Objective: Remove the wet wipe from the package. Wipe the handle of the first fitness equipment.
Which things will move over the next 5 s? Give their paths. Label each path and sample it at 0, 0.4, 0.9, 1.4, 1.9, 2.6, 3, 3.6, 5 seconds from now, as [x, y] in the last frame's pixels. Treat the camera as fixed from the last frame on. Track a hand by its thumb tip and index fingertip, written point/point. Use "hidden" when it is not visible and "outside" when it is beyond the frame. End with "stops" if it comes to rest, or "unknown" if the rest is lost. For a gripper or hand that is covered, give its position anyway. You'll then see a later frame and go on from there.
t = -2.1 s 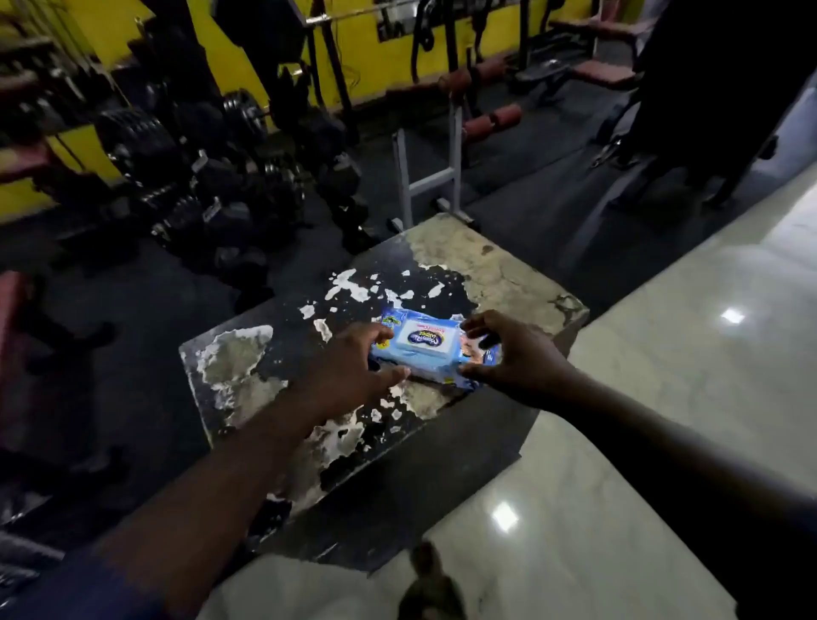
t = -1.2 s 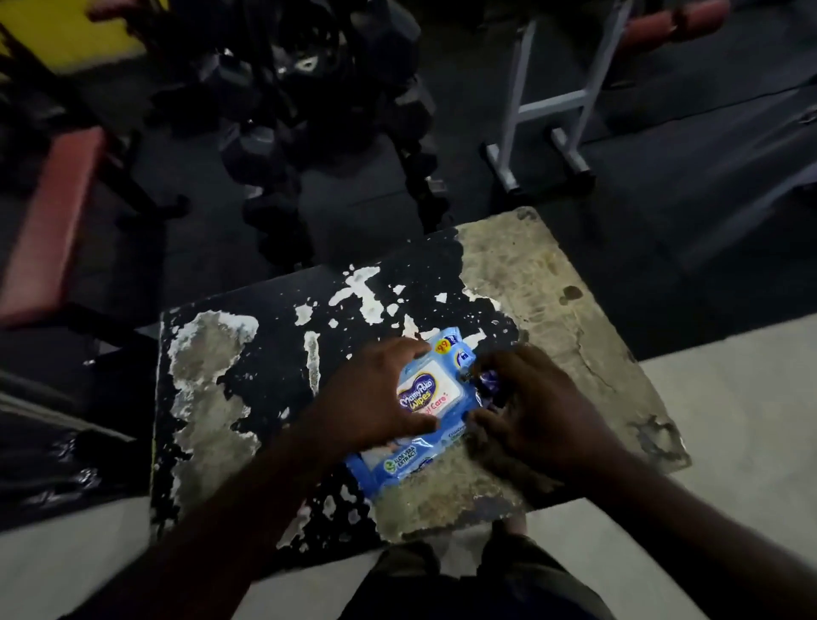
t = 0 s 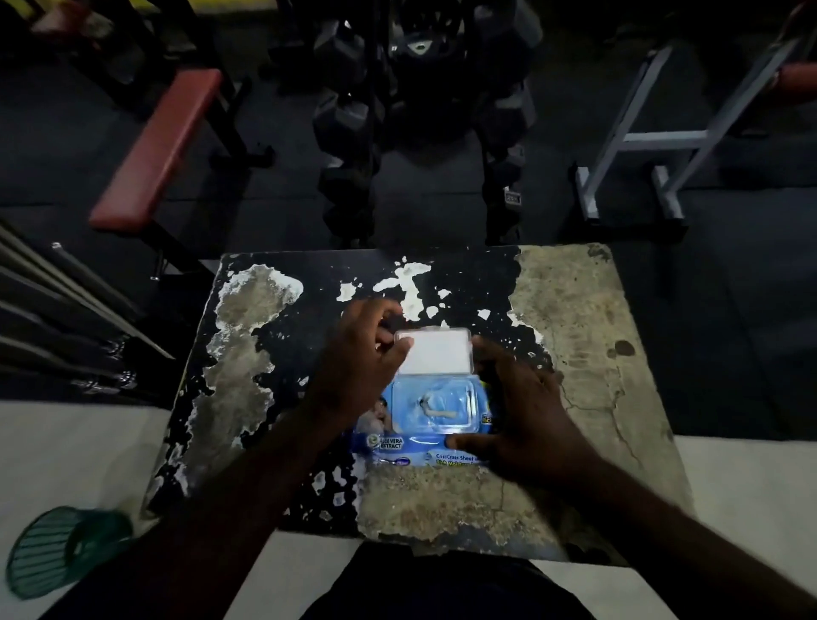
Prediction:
blue wet wipes package: [426, 415] [421, 412] [415, 415] [421, 417] [417, 416] [437, 421] [448, 420] [437, 417] hidden
white wet wipe: hidden hidden hidden [437, 408] [437, 389] [504, 345] [524, 390] [499, 398] hidden
left hand: [407, 344]/[400, 326] [415, 413]/[411, 363] [427, 445]/[418, 362] [424, 442]/[419, 360] [423, 442]/[419, 360] [442, 426]/[426, 351] [425, 399]/[437, 373] [442, 445]/[456, 398] unknown
right hand: [447, 451]/[469, 345] [421, 433]/[430, 372] [415, 430]/[427, 391] [455, 419]/[447, 399] [447, 381]/[450, 392] [534, 329]/[507, 335] [532, 352]/[514, 360] [514, 354]/[488, 365] unknown

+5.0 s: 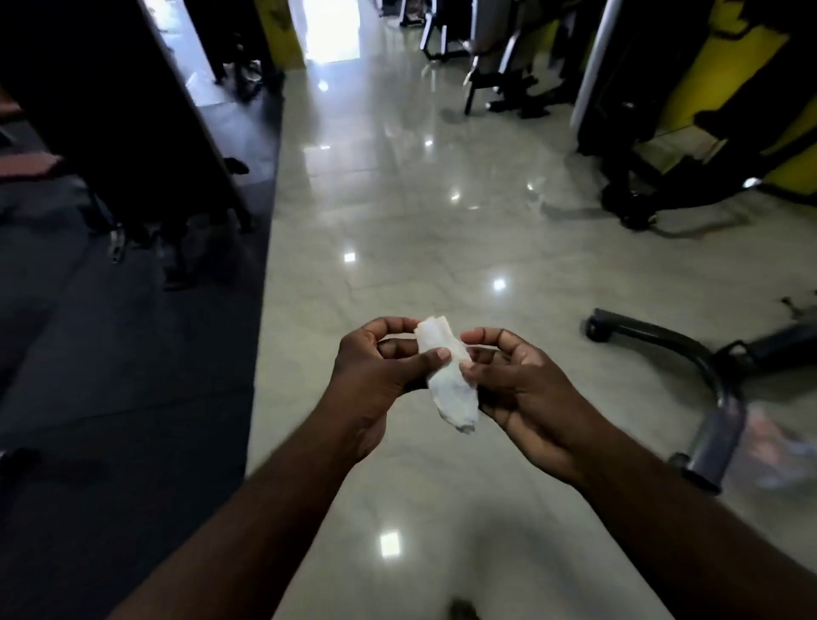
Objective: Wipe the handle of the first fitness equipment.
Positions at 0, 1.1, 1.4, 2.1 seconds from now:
white wet wipe: [448, 373] [574, 72] [563, 45] [598, 5]
left hand: [445, 354]/[426, 327] [573, 66]/[576, 63] [564, 34]/[561, 33] [585, 6]/[583, 3]
right hand: [469, 362]/[467, 340] [575, 69]/[583, 66] [567, 36]/[571, 46] [596, 3]/[598, 11]

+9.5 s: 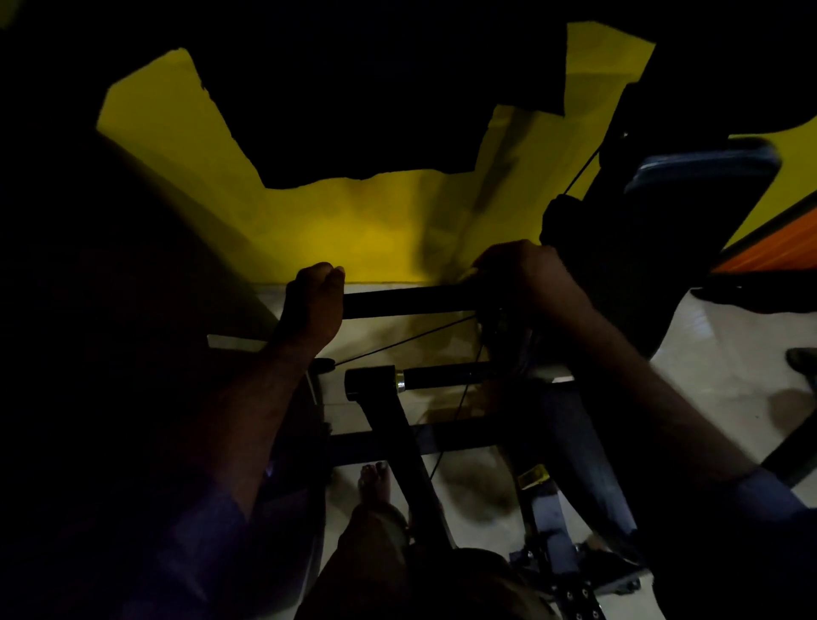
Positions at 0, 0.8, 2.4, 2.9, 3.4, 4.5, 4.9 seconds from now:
white wet wipe: [478, 317] [355, 317] [495, 291] [466, 284] [434, 278] [527, 345] [520, 328]
left hand: [335, 267]/[330, 295] [316, 300]/[324, 298] [326, 290]/[327, 290] unknown
right hand: [486, 278]/[479, 269] [373, 348]/[360, 322] [500, 336]/[497, 306] unknown

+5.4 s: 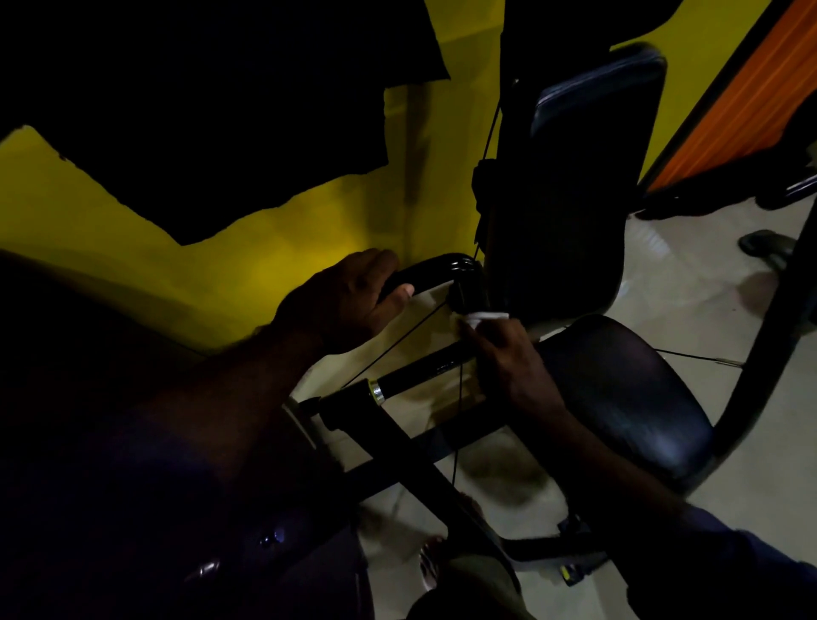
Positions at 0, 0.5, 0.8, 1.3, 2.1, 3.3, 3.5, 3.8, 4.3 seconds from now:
white wet wipe: [485, 318] [480, 324] [464, 336] [401, 367] [375, 373] [371, 372] [416, 349] [417, 366] [419, 391]
left hand: [407, 286]/[388, 281] [408, 285]/[386, 284] [408, 285]/[388, 280] [405, 285]/[385, 271] [406, 285]/[384, 279] [404, 299]/[424, 253] [403, 296]/[423, 251] [405, 296]/[433, 255] [405, 299]/[432, 261]
right hand: [481, 347]/[456, 326] [476, 349]/[459, 329] [472, 355]/[463, 333] [414, 371]/[415, 379] [382, 399]/[380, 379] [370, 407]/[378, 385] [401, 371]/[390, 364] unknown

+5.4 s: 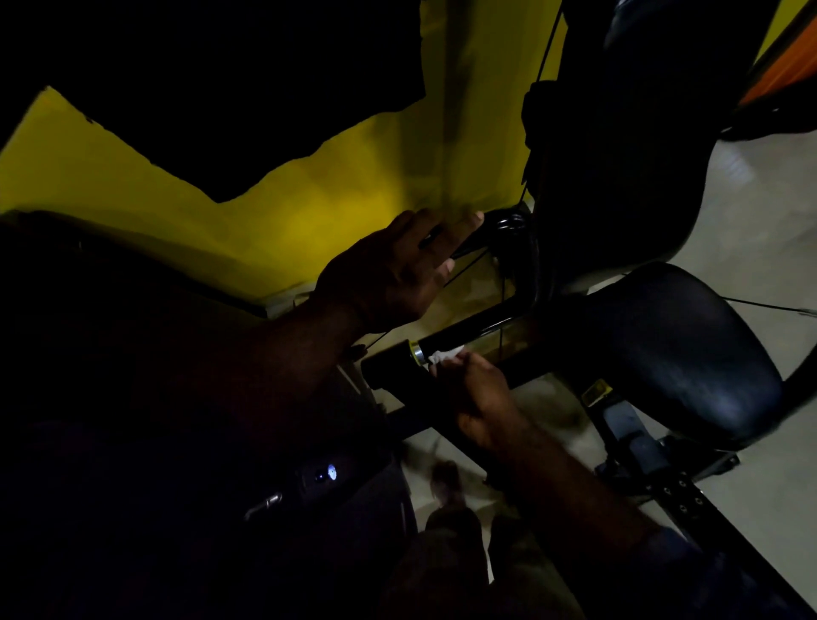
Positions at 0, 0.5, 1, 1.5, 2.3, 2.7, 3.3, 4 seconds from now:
white wet wipe: [446, 358] [464, 354] [505, 332] [462, 317] hidden hidden hidden [422, 331]
right hand: [436, 364]/[438, 359] [479, 348]/[482, 344] [496, 336]/[498, 323] [452, 347]/[446, 329] unknown

